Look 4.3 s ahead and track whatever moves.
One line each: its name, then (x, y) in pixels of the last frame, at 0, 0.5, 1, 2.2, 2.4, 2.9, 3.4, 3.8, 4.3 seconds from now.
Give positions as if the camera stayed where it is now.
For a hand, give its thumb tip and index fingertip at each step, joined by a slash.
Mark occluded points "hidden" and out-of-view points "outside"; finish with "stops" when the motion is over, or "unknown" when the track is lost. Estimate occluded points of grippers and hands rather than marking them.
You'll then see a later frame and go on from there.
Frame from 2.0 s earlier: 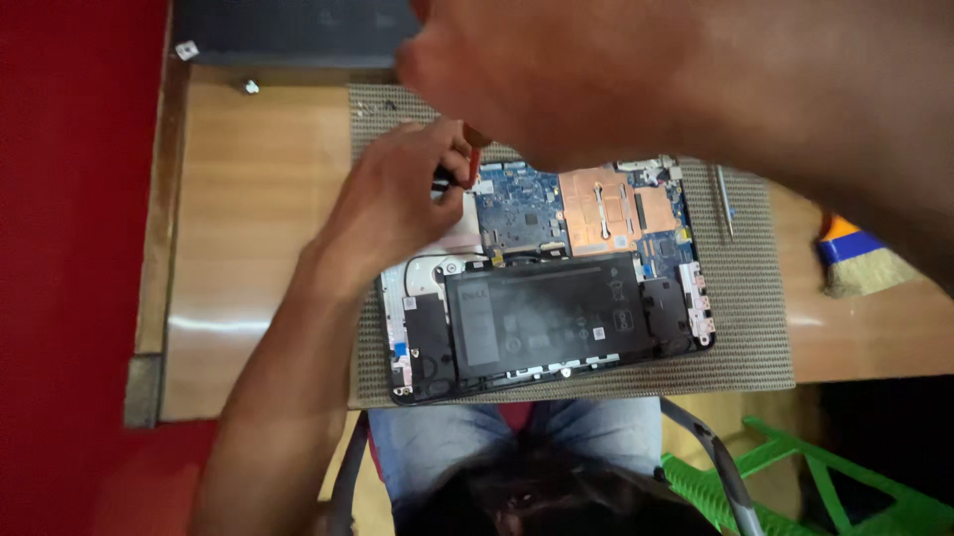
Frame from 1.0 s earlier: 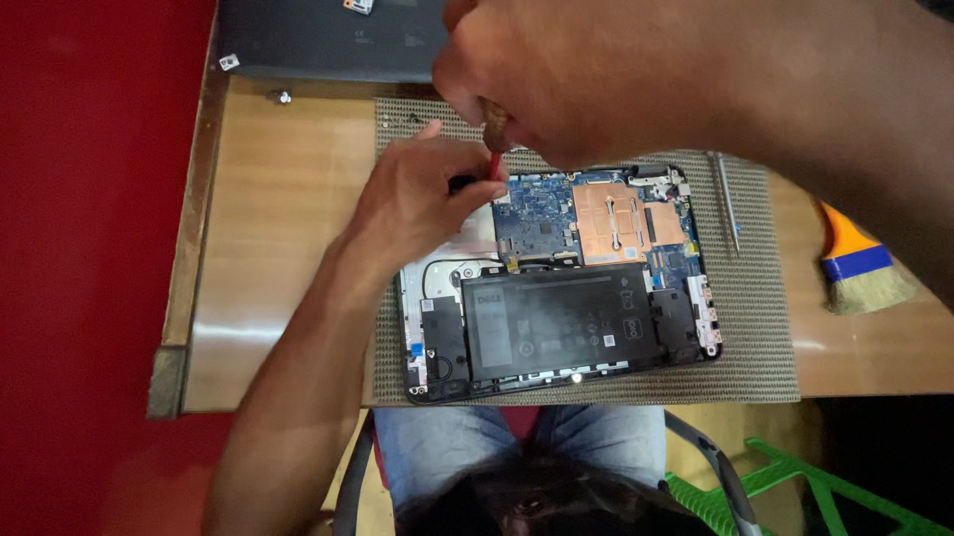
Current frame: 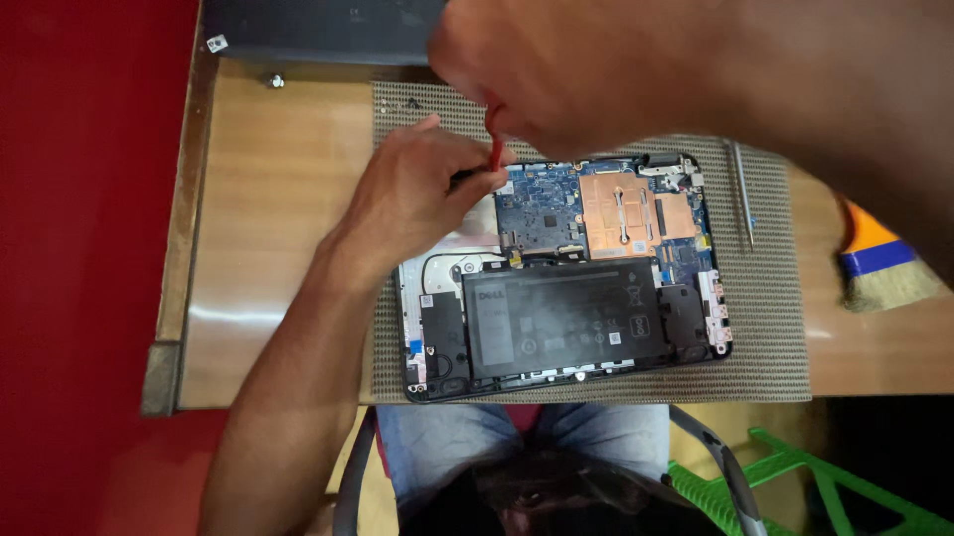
red screwdriver: (495, 127) (757, 39) (771, 153) (757, 161) stops
small blue and copper circuit board: outside outside outside (463, 266) (440, 321) (528, 374) (604, 423) (608, 435) (599, 475)
left hand: (507, 177)/(480, 191) (412, 120)/(431, 89) (405, 51)/outside (441, 250)/(442, 228) (420, 321)/(411, 301) (497, 380)/(503, 338) (576, 434)/(580, 404) (597, 458)/(591, 420) (607, 499)/(593, 461)
right hand: (515, 91)/(536, 96) (763, 35)/(834, 71) (788, 192)/(794, 163) (809, 189)/(824, 161) (843, 194)/(862, 162) (712, 316)/(704, 280) (605, 402)/(595, 362) (612, 415)/(608, 374) (608, 444)/(590, 424)

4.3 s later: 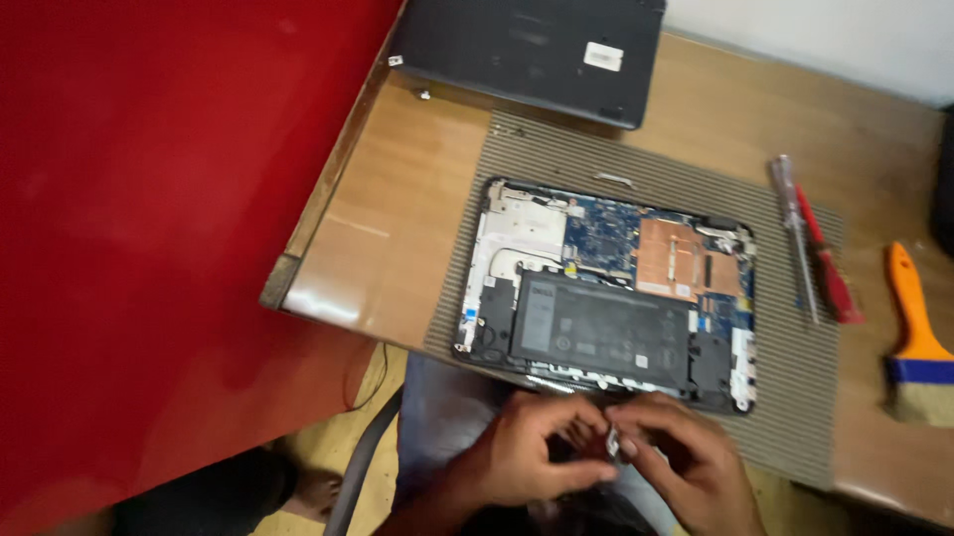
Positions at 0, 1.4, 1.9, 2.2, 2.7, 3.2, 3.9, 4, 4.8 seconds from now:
small blue and copper circuit board: (613, 444) (481, 309) (448, 311) (436, 307) (466, 345) (484, 359) (482, 332) (468, 327) (462, 318)
left hand: (614, 475)/(608, 441) (432, 309)/(439, 291) (427, 319)/(433, 292) (438, 324)/(438, 293) (462, 334)/(464, 345) (476, 364)/(484, 370) (480, 341)/(461, 328) (468, 333)/(451, 321) (453, 329)/(453, 324)
right hand: (624, 441)/(612, 420) (500, 318)/(490, 293) (466, 318)/(461, 295) (468, 319)/(466, 299) (503, 361)/(508, 372) (498, 410)/(519, 371) (514, 342)/(511, 330) (494, 344)/(490, 326) (467, 352)/(481, 312)

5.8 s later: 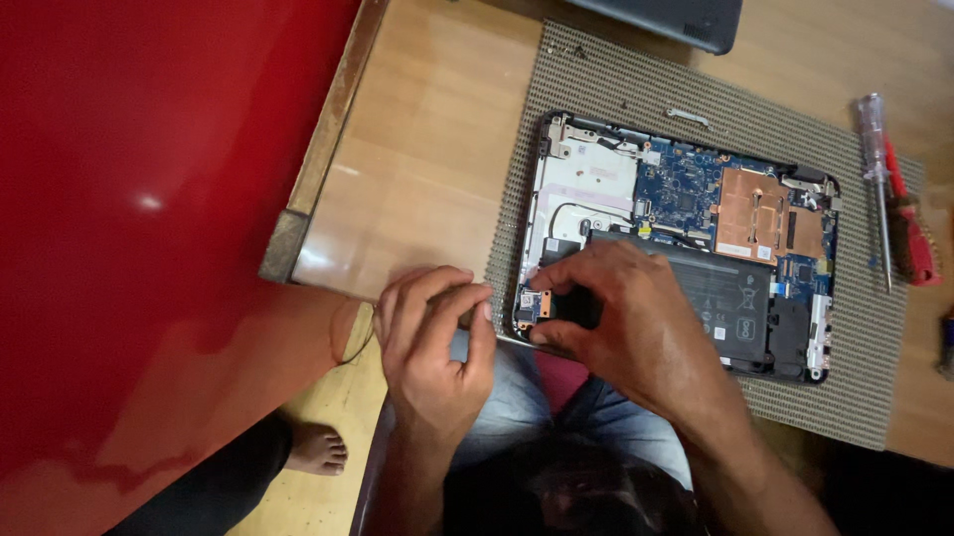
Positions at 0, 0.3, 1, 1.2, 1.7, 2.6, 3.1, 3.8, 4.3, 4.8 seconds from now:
small blue and copper circuit board: (531, 308) (530, 307) (529, 302) (529, 302) (530, 301) (537, 295) (534, 289) (533, 295) stops
left hand: (476, 297)/(487, 289) (476, 299)/(487, 290) (501, 322)/(516, 302) (490, 323)/(510, 300) (505, 315)/(512, 300) (543, 325)/(540, 305) (539, 318)/(534, 301) (537, 325)/(536, 316) (541, 325)/(532, 313) (542, 334)/(529, 315)
right hand: (527, 341)/(534, 287) (532, 329)/(528, 285) (535, 312)/(534, 288) (538, 311)/(537, 287) (531, 315)/(536, 288) (561, 331)/(554, 293) (569, 328)/(565, 286) (556, 340)/(546, 296) (575, 356)/(548, 306) (579, 346)/(542, 301)

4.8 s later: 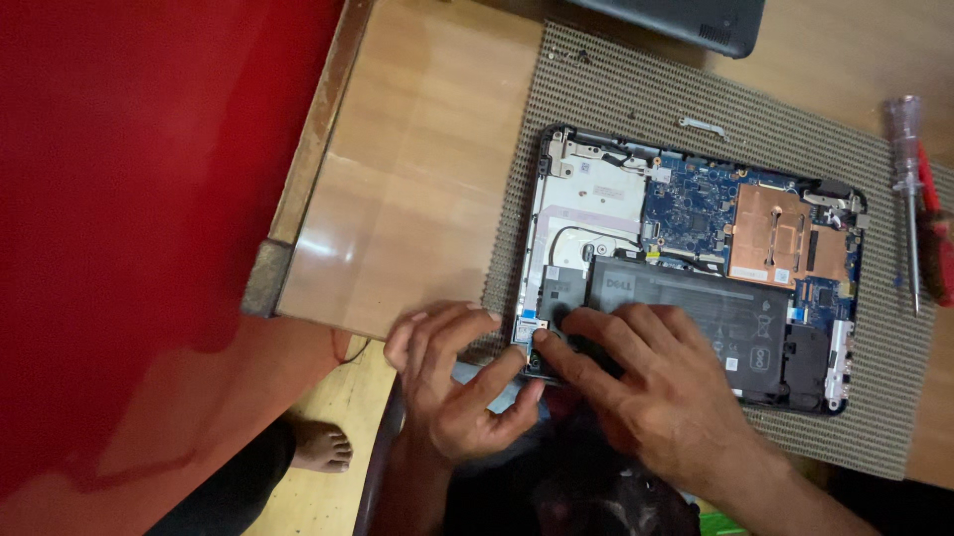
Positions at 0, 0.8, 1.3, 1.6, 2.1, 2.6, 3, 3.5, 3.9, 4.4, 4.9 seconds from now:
left hand: (538, 377)/(525, 354) (536, 376)/(532, 345) (539, 375)/(536, 348) (542, 380)/(540, 344) (542, 376)/(540, 346) (541, 381)/(531, 348) (546, 378)/(542, 347) (548, 380)/(550, 345) (554, 385)/(552, 347) (573, 372)/(548, 348) (543, 351)/(524, 340)
right hand: (579, 382)/(539, 335) (597, 371)/(552, 339) (599, 364)/(556, 339) (593, 380)/(552, 340) (560, 354)/(568, 315) (558, 354)/(562, 314) (555, 358)/(559, 316) (559, 359)/(560, 318) (603, 392)/(601, 351) outside outside

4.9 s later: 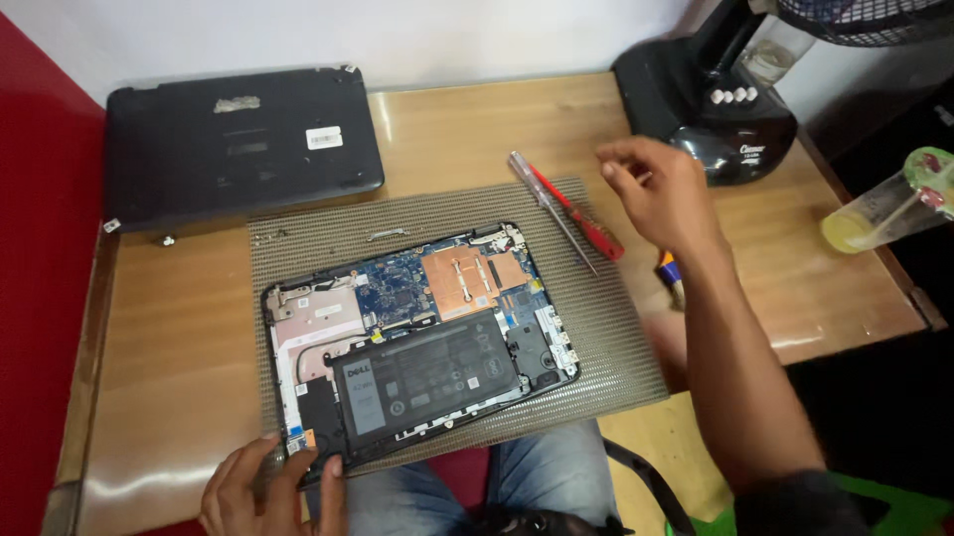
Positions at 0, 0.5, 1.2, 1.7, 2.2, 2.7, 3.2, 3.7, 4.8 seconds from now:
left hand: (331, 451)/(310, 450) (308, 454)/(306, 456) (261, 436)/(254, 422) (227, 261)/(244, 253) (269, 234)/(266, 226) (248, 240)/(249, 234) (504, 399)/(510, 352) (514, 393)/(516, 362) (513, 404)/(509, 378)
right hand: (608, 166)/(600, 156) (544, 178)/(550, 174) (545, 183)/(547, 175) (535, 205)/(545, 190) (527, 209)/(540, 190) (536, 207)/(538, 197) (532, 215)/(539, 213) (522, 214)/(539, 214) (570, 187)/(569, 190)

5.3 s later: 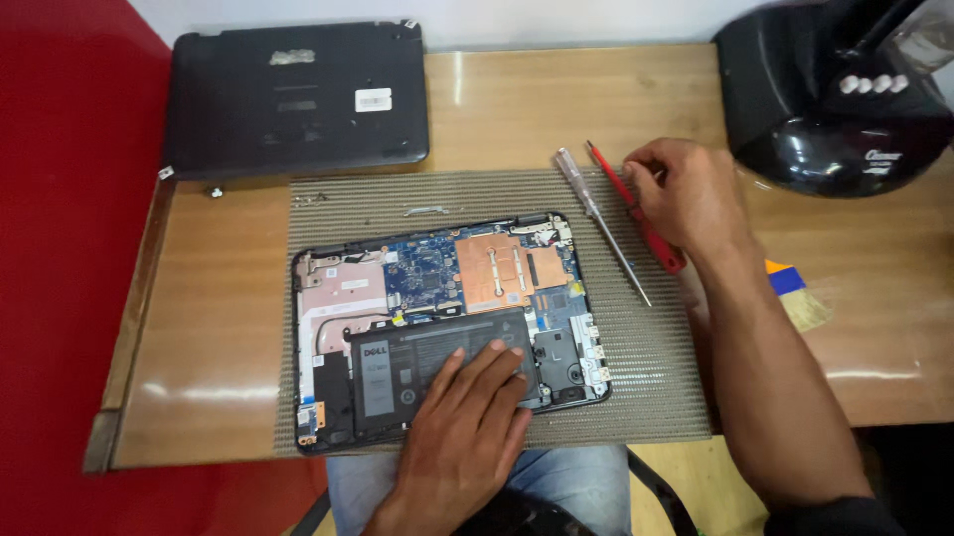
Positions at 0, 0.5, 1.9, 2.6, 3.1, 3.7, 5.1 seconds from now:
small silver metal bracket: (426, 210) (426, 210) (426, 210) (426, 210) (465, 221) (520, 238) (536, 277)
left hand: (527, 410)/(526, 385) (505, 371)/(503, 342) (415, 186)/(431, 192) (394, 202)/(397, 210) (437, 190)/(439, 180) (506, 232)/(508, 229) (538, 319)/(539, 281)
right hand: (632, 167)/(629, 170) (613, 171)/(611, 168) (610, 172)/(609, 163) (607, 173)/(605, 167) (602, 171)/(601, 160) (533, 261)/(528, 240) (534, 295)/(548, 264)

